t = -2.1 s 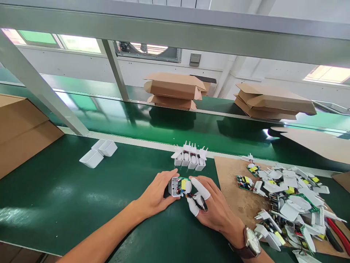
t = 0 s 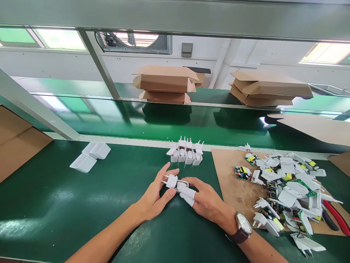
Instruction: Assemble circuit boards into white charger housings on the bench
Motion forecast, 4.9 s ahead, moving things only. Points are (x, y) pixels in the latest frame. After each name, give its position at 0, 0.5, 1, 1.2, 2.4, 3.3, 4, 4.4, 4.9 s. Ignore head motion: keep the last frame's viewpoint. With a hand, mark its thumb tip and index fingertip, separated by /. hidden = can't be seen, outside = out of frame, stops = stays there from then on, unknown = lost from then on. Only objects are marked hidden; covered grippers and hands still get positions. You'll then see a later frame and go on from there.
white charger housing: (181, 187) (185, 187) (188, 187) (192, 193) (198, 142) (191, 138) stops
circuit board with plug cap: (178, 184) (178, 185) (179, 185) (187, 173) hidden hidden hidden hidden hidden
row of assembled white chargers: (186, 154) (186, 154) (186, 154) (186, 154) (182, 136) stops
white charger housing: (101, 150) (101, 150) (101, 150) (101, 150) (101, 150) (108, 150) (174, 168) (175, 176) (172, 176)
white charger housing: (83, 163) (83, 163) (83, 163) (83, 163) (83, 163) (98, 160) (122, 166) stops
circuit board with plug cap: (243, 173) (243, 173) (243, 173) (243, 173) (243, 173) (243, 174) (189, 179) (190, 179) (190, 173)
left hand: (172, 188)/(169, 162) (171, 184)/(176, 178) (169, 182)/(173, 183) (181, 198)/(173, 168) (170, 137)/(161, 125) (105, 152)/(101, 146) (171, 174)/(172, 174) (174, 185)/(176, 166) (175, 186)/(173, 162)
right hand: (188, 192)/(179, 188) (185, 192)/(178, 184) (184, 192)/(179, 184) (185, 182)/(179, 181) (193, 145)/(192, 136) (252, 178)/(236, 170) (198, 187)/(191, 177) (199, 185)/(191, 175) (199, 182)/(198, 166)

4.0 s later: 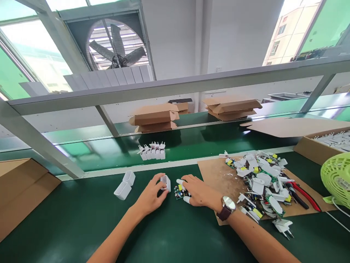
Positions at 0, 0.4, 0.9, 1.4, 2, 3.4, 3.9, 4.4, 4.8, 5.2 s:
white charger housing: (165, 183) (167, 191) (165, 191) (169, 192) (169, 193) (174, 195) (172, 194) stops
circuit board with plug cap: (180, 191) (179, 190) (175, 182) (174, 187) (174, 188) (172, 190) (169, 191) (166, 192) (168, 190) (168, 189)
left hand: (164, 189)/(165, 189) (168, 199)/(167, 181) (169, 201)/(165, 179) (169, 197)/(169, 184) (167, 196)/(170, 183) (172, 196)/(171, 182) unknown
right hand: (188, 197)/(181, 189) (188, 194)/(179, 186) (185, 189)/(178, 174) (184, 195)/(174, 179) (187, 197)/(174, 183) (184, 201)/(176, 196) unknown

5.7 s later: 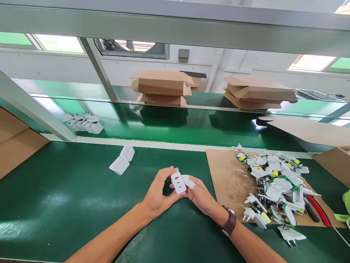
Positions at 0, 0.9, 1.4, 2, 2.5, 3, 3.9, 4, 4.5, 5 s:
white charger housing: (178, 183) (187, 156) stops
white charger housing: (119, 165) (119, 165) (115, 168) (159, 167) (161, 168) (161, 171) (166, 178) (167, 178) (164, 177) (166, 179)
circuit board with plug cap: (179, 164) (187, 149) stops
circuit board with plug cap: hidden hidden hidden hidden (239, 174) (182, 178) (183, 174) (184, 173) (181, 176) (176, 181)
left hand: (180, 189)/(175, 170) (187, 165)/(184, 145) (117, 167)/(114, 154) (169, 173)/(163, 156) (166, 175)/(164, 156) (163, 178)/(165, 159) (167, 184)/(163, 159) (170, 190)/(166, 162) (168, 186)/(168, 167) (168, 182)/(172, 167)
right hand: (182, 177)/(173, 181) (180, 195)/(172, 190) (176, 201)/(170, 200) (250, 197)/(240, 190) (242, 174)/(235, 164) (196, 182)/(179, 174) (191, 181)/(187, 167) (190, 181)/(188, 165) (188, 183)/(188, 168) (188, 192)/(180, 177)

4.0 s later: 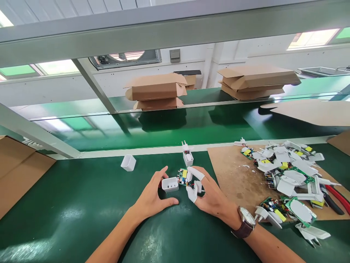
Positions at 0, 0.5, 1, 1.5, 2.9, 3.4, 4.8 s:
white charger housing: (170, 184) (166, 183) (169, 185) (171, 187) (172, 188) (180, 188) (178, 188)
circuit board with plug cap: (185, 178) (181, 181) (177, 187) (178, 187) (178, 187) (178, 185) (176, 184)
left hand: (174, 196)/(167, 168) (172, 192)/(169, 172) (170, 188)/(173, 172) (171, 187)/(175, 172) (171, 188)/(176, 172) (176, 195)/(179, 176) (172, 190)/(167, 169)
right hand: (192, 185)/(187, 169) (190, 188)/(187, 172) (192, 197)/(179, 183) (194, 197)/(178, 181) (193, 198)/(178, 181) (188, 189)/(181, 181) (183, 193)/(175, 187)

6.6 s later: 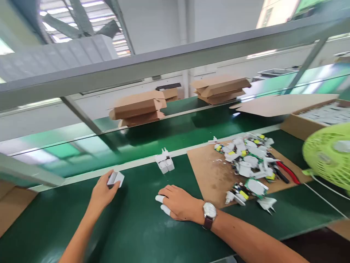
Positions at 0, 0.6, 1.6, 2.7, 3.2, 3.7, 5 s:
white charger housing: (116, 179) (155, 186) (154, 190) (157, 188) stops
circuit board with plug cap: (241, 194) (234, 199) (170, 188) (163, 187) stops
left hand: (119, 178)/(117, 171) (155, 192)/(160, 182) (158, 198)/(153, 173) (157, 194)/(155, 174) (158, 193)/(155, 174) (159, 194)/(155, 173) (162, 196)/(157, 174)
right hand: (163, 208)/(159, 202) (231, 197)/(226, 190) (184, 188)/(176, 187) (174, 192)/(164, 186) (178, 194)/(166, 189) (179, 194)/(165, 187) (172, 195)/(162, 180)

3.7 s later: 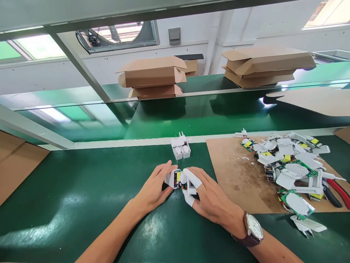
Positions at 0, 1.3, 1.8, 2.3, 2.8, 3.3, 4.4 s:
circuit board with plug cap: (179, 178) (180, 179) (172, 177) (172, 175) (173, 177) (172, 177) hidden
left hand: (170, 182)/(171, 162) (174, 185)/(174, 163) (164, 173)/(170, 160) (164, 183)/(166, 158) (167, 179)/(165, 177) (173, 184)/(166, 169) (177, 187)/(173, 171)
right hand: (196, 190)/(183, 180) (188, 190)/(180, 172) (182, 185)/(172, 180) (180, 184)/(171, 180) (179, 186)/(173, 177) (181, 185)/(174, 177) (177, 178)/(171, 181)

